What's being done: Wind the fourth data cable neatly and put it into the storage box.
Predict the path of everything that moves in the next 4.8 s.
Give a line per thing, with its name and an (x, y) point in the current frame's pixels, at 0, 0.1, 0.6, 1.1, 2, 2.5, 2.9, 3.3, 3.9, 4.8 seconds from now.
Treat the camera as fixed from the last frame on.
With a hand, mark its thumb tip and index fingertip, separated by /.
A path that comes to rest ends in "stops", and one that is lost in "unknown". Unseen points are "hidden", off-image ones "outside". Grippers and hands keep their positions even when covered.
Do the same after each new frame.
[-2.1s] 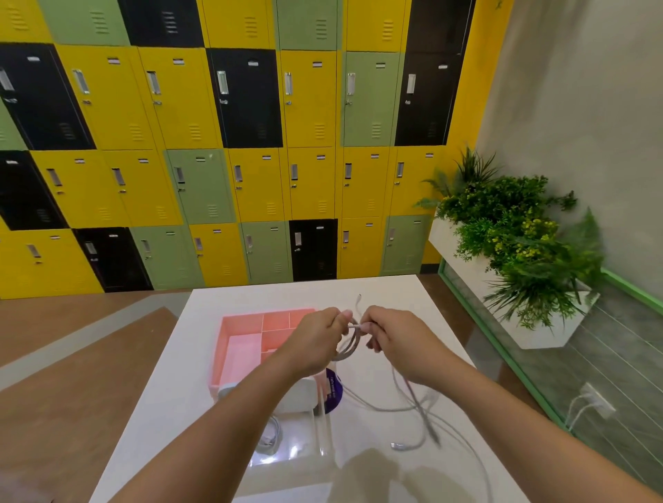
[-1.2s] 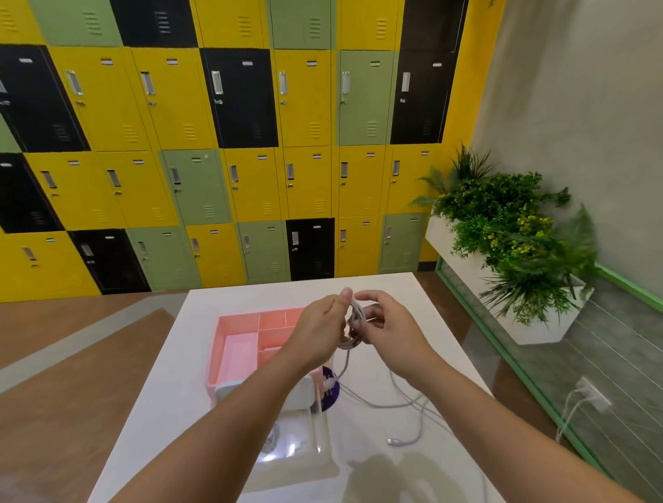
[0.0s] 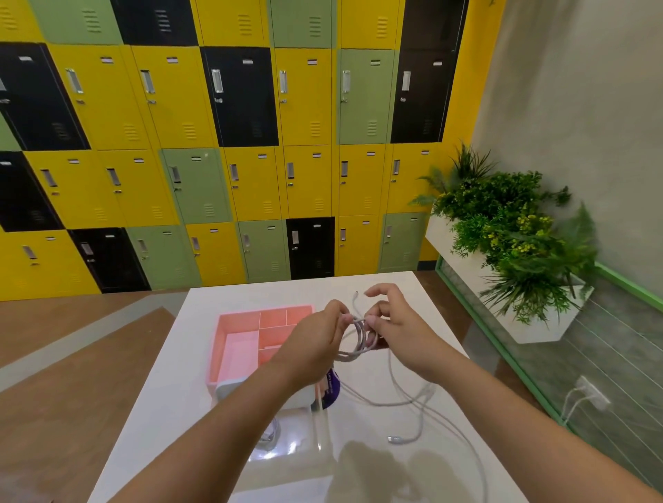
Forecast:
light grey coiled data cable: (354, 338) (351, 338) (347, 328) (346, 309) (350, 333) (352, 333) (350, 338) (352, 320) stops
left hand: (352, 311)/(349, 320) (350, 315)/(348, 319) (350, 304)/(340, 325) (342, 284)/(344, 303) (347, 308)/(343, 325) (349, 311)/(344, 330) (349, 310)/(346, 332) (340, 294)/(344, 317) (346, 298)/(335, 323) (355, 310)/(342, 315)
right hand: (368, 316)/(363, 296) (369, 316)/(358, 302) (369, 303)/(363, 301) (353, 309)/(348, 300) (355, 332)/(354, 290) (364, 318)/(366, 294) (369, 314)/(362, 311) (373, 311)/(354, 309) (356, 320)/(353, 302) (363, 317)/(361, 297)

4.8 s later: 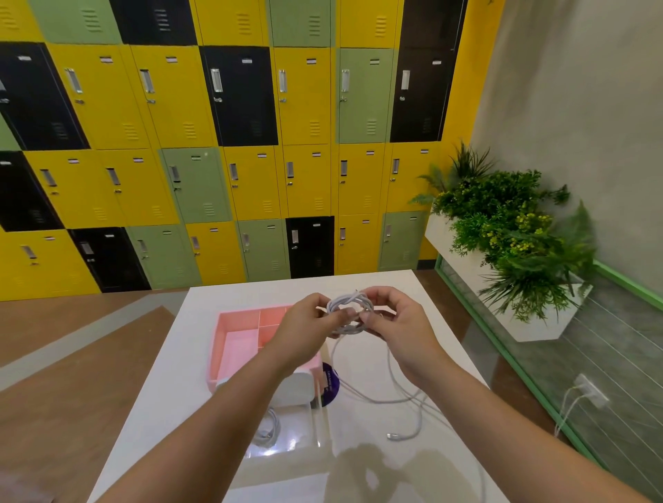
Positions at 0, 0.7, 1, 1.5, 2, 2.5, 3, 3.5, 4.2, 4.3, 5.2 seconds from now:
light grey coiled data cable: (349, 313) (356, 316) (361, 313) (358, 316) (365, 320) (358, 320) (357, 320) (357, 316) (353, 319) (353, 319) (353, 337)
left hand: (354, 307)/(341, 312) (367, 316)/(367, 325) (358, 294)/(359, 310) (350, 294)/(349, 317) (358, 299)/(355, 319) (369, 333)/(356, 329) (367, 330)/(353, 326) (358, 319)/(353, 320) (366, 331)/(351, 322) (366, 332)/(352, 323) (347, 322)/(351, 311)
right hand: (362, 314)/(360, 295) (370, 312)/(361, 296) (370, 308)/(366, 291) (368, 314)/(365, 308) (367, 310)/(362, 302) (365, 314)/(363, 310) (363, 309)/(360, 306) (369, 310)/(357, 306) (359, 312)/(356, 313) (360, 313)/(356, 312) (355, 334)/(351, 319)

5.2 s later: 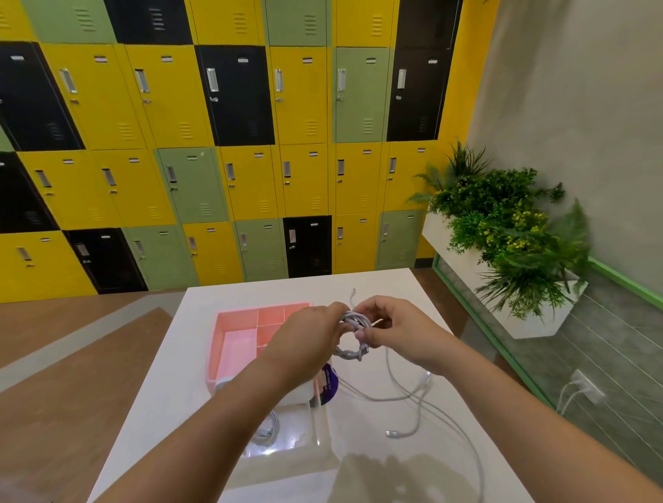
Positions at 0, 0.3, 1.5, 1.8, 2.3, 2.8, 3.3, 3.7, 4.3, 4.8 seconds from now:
light grey coiled data cable: (351, 335) (351, 334) (341, 336) (343, 346) (321, 366) (271, 417) (265, 420) (265, 421) (258, 426) (257, 427)
left hand: (345, 320)/(349, 309) (342, 321)/(345, 309) (329, 331)/(338, 314) (334, 338)/(342, 323) (310, 346)/(311, 335) (226, 436)/(230, 422) (227, 451)/(224, 448) (237, 429)/(237, 419) (235, 426)/(243, 409) (234, 423)/(245, 406)
right hand: (353, 332)/(349, 317) (349, 336)/(347, 316) (341, 329)/(341, 323) (348, 340)/(343, 331) (333, 360)/(324, 341) (280, 411)/(272, 396) (268, 419)/(268, 397) (267, 417)/(268, 394) (262, 431)/(256, 404) (258, 428)/(252, 400)

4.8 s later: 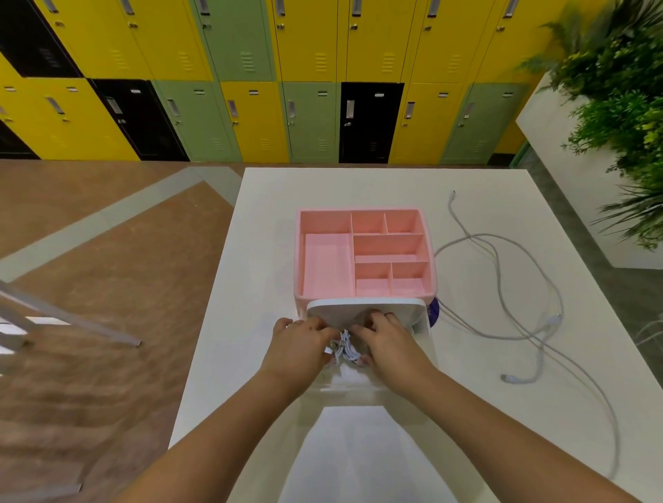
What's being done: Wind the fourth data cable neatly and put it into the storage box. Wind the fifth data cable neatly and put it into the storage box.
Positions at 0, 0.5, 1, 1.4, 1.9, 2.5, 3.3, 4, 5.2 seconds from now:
light grey coiled data cable: (350, 346) (360, 345) stops
long grey data cable: (548, 345) (548, 345) (548, 345) (553, 355) (544, 354) (542, 314) (636, 290) (503, 286) (571, 264)
left hand: (331, 346)/(339, 327) (320, 352)/(338, 342) (477, 447)/(486, 444) outside (526, 496)/(519, 490) (579, 445)/(557, 440) outside outside outside
right hand: (356, 352)/(346, 321) (388, 362)/(377, 336) (542, 458)/(529, 438) outside/(555, 494) (573, 493)/(567, 493) outside outside outside outside

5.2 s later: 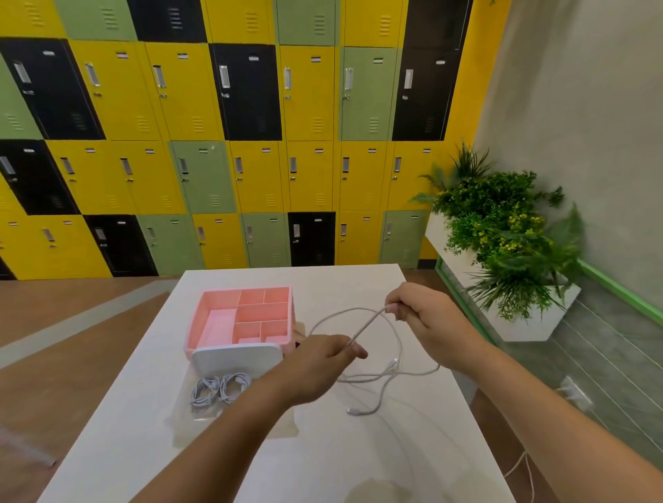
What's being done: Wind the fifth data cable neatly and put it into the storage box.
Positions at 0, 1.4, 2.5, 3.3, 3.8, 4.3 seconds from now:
long grey data cable: (378, 314) (362, 310) (350, 284) (352, 307) (359, 300) (361, 284)
left hand: (358, 341)/(369, 353) (344, 303)/(354, 294) (341, 263)/(361, 251) (354, 309)/(364, 323) (360, 300)/(374, 305) (364, 284)/(384, 289)
right hand: (390, 305)/(387, 311) (371, 298)/(373, 299) (378, 299)/(369, 311) (362, 290)/(369, 297) (381, 282)/(385, 282) (396, 251)/(392, 257)

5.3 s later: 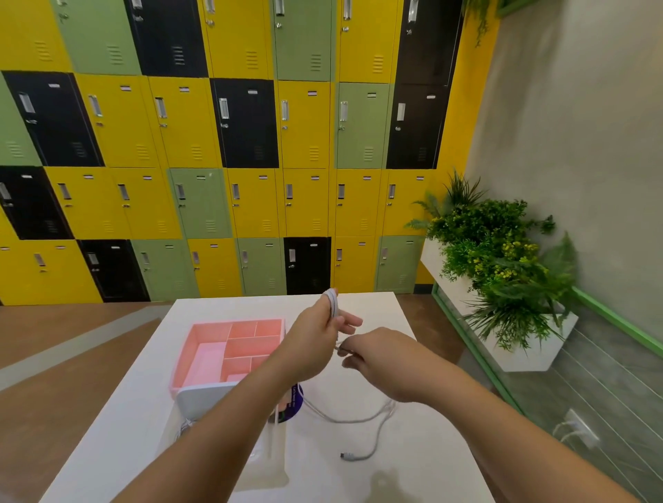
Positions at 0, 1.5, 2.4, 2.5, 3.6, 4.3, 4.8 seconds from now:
long grey data cable: (335, 316) (355, 359) (348, 361) (348, 361) (349, 340) (343, 338) (334, 344)
left hand: (340, 313)/(344, 286) (355, 327)/(350, 357) (360, 340)/(360, 361) (362, 342)/(360, 361) (338, 299)/(348, 334) (337, 301)/(343, 337) (325, 305)/(337, 338)
right hand: (343, 354)/(337, 350) (353, 357)/(344, 342) (356, 345)/(347, 347) (356, 345)/(351, 343) (359, 336)/(367, 329) (359, 334)/(356, 339) (348, 337)/(352, 326)

